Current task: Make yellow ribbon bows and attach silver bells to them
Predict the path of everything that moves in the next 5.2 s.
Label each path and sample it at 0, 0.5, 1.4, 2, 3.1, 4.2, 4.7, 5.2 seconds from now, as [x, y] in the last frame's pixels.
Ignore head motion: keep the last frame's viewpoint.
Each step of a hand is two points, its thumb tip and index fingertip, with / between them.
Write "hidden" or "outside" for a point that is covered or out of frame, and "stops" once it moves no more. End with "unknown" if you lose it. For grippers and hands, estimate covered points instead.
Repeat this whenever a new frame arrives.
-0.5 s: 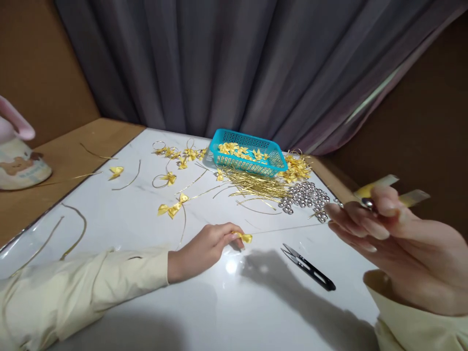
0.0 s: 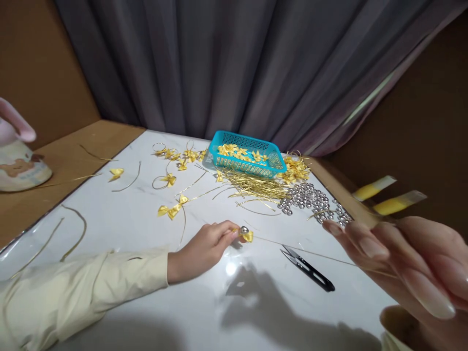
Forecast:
yellow satin ribbon bow: [247, 236] [253, 233] [257, 245] [259, 250] [252, 242] [258, 244] [260, 252] [269, 276]
small silver bell: [244, 231] [247, 238] [247, 261] [255, 275] [251, 272] hidden hidden hidden
needle with thin thread: [314, 249] [338, 279] [282, 279] [267, 267] [256, 260] [250, 253] hidden hidden
left hand: [238, 231]/[244, 241] [241, 234]/[250, 233] [253, 239]/[254, 252] [254, 242]/[254, 251] [247, 244]/[249, 259] [240, 250]/[253, 258] [241, 254]/[254, 263] [238, 269]/[269, 279]

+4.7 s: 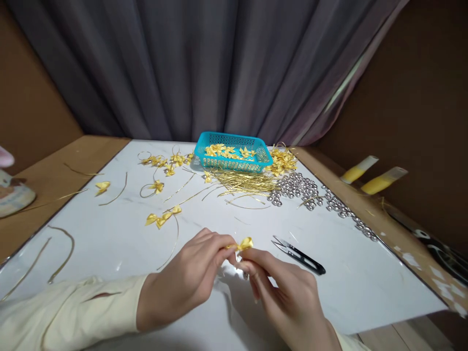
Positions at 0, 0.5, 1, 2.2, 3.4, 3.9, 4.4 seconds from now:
yellow satin ribbon bow: [242, 245] [249, 266] [249, 293] [248, 255] [247, 265] [252, 257] [265, 328]
small silver bell: hidden hidden hidden hidden [236, 284] [235, 277] [238, 274]
left hand: [223, 249]/[237, 256] [220, 263]/[248, 269] [232, 301]/[236, 291] [232, 255]/[246, 249] [222, 259]/[238, 277] [229, 265]/[253, 262] [251, 317]/[239, 321]
right hand: [247, 263]/[237, 264] [255, 245]/[258, 262] [236, 266]/[258, 294] [237, 229]/[241, 260] [226, 246]/[245, 260] [228, 243]/[248, 266] [226, 239]/[250, 249]

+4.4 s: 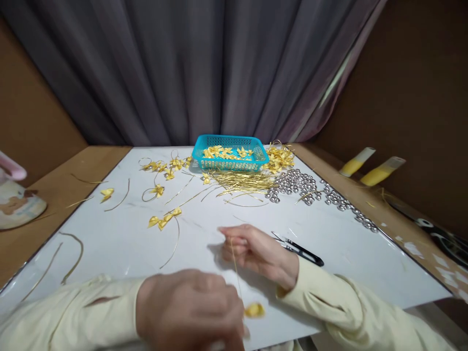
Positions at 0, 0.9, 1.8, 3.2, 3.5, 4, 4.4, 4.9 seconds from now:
yellow satin ribbon bow: [253, 311] [239, 250] [236, 250] [238, 251] [234, 245] [241, 270] [236, 249] [237, 253]
small silver bell: [229, 264] [234, 259] [229, 258] [240, 260] [233, 255] [234, 274] [236, 258] [238, 264]
needle with thin thread: [235, 268] [244, 219] hidden hidden hidden hidden [257, 266] [250, 290]
left hand: [239, 301]/[231, 307] [226, 238]/[233, 238] [221, 241]/[237, 237] [221, 245]/[236, 239] [222, 234]/[236, 232] [233, 251]/[248, 262] [225, 243]/[240, 235] [227, 244]/[241, 240]
right hand: [220, 234]/[244, 244] [252, 183]/[256, 199] [229, 273]/[241, 305] [232, 261]/[235, 271] [234, 275]/[238, 287] [240, 256]/[267, 283] [251, 269]/[270, 272] [246, 259]/[244, 284]

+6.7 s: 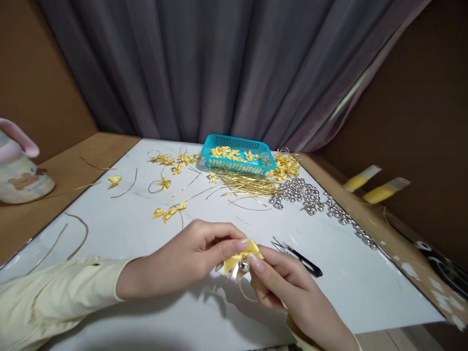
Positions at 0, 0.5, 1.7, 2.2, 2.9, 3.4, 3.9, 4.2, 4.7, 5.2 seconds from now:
yellow satin ribbon bow: [244, 254] [244, 252] [249, 257] [249, 255] [248, 247] [249, 247] [247, 245] [246, 246] [245, 245] [244, 242]
small silver bell: [244, 265] [243, 263] [246, 269] [244, 266] [242, 256] [248, 265] [247, 260] [243, 260] [247, 258] [240, 254]
needle with thin thread: [246, 294] [245, 292] [253, 291] [249, 282] hidden hidden hidden hidden hidden hidden
left hand: [247, 244]/[251, 262] [245, 238]/[250, 251] [243, 252]/[252, 245] [246, 249]/[241, 268] [243, 238]/[237, 258] [242, 245]/[236, 264] [240, 245]/[237, 264] [239, 242]/[235, 261] [240, 242]/[232, 263] [240, 240]/[230, 263]
right hand: [248, 254]/[241, 282] [246, 261]/[230, 270] [253, 253]/[257, 280] [252, 253]/[251, 277] [245, 268]/[266, 274] [250, 266]/[245, 265] [250, 265]/[250, 257] [246, 263]/[241, 263] [251, 264]/[248, 258] [245, 262]/[240, 256]

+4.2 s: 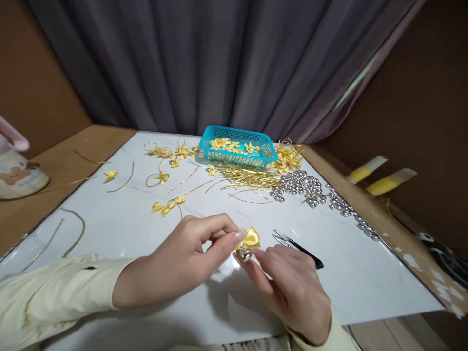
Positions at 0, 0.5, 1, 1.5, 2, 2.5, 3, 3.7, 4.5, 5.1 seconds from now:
yellow satin ribbon bow: [248, 240] [247, 239] [246, 236] [244, 233] [247, 232] [248, 236] [250, 242] [247, 235] [246, 228] [244, 222]
small silver bell: [244, 254] [249, 252] [242, 248] [247, 245] [239, 244] [241, 248] [248, 255] [243, 244] [241, 239] [239, 231]
left hand: [241, 235]/[236, 255] [242, 236]/[234, 257] [241, 233]/[231, 257] [241, 231]/[233, 252] [236, 233]/[234, 249] [243, 231]/[235, 253] [246, 237]/[238, 258] [241, 228]/[233, 247] [242, 228]/[234, 245] [239, 217]/[236, 229]
right hand: [248, 257]/[243, 257] [253, 258]/[251, 252] [247, 256]/[241, 249] [255, 253]/[248, 244] [248, 243]/[247, 261] [245, 255]/[243, 244] [253, 239]/[262, 251] [235, 257]/[241, 258] [248, 230]/[255, 248] [247, 224]/[252, 243]

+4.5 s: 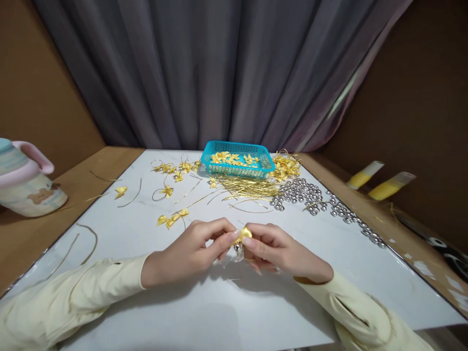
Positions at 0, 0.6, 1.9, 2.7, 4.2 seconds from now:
yellow satin ribbon bow: [242, 236] [240, 231] [239, 226] [239, 231] [236, 229]
small silver bell: [238, 247] [236, 239] [241, 233] hidden [232, 233]
needle with thin thread: hidden hidden hidden [236, 269] [246, 249]
left hand: [238, 236]/[232, 252] [235, 226]/[234, 238] [239, 234]/[233, 218] [239, 226]/[249, 234] [235, 223]/[236, 235]
right hand: [243, 238]/[251, 255] [243, 232]/[249, 250] [248, 225]/[250, 242] [237, 248]/[234, 248] [243, 243]/[258, 259]

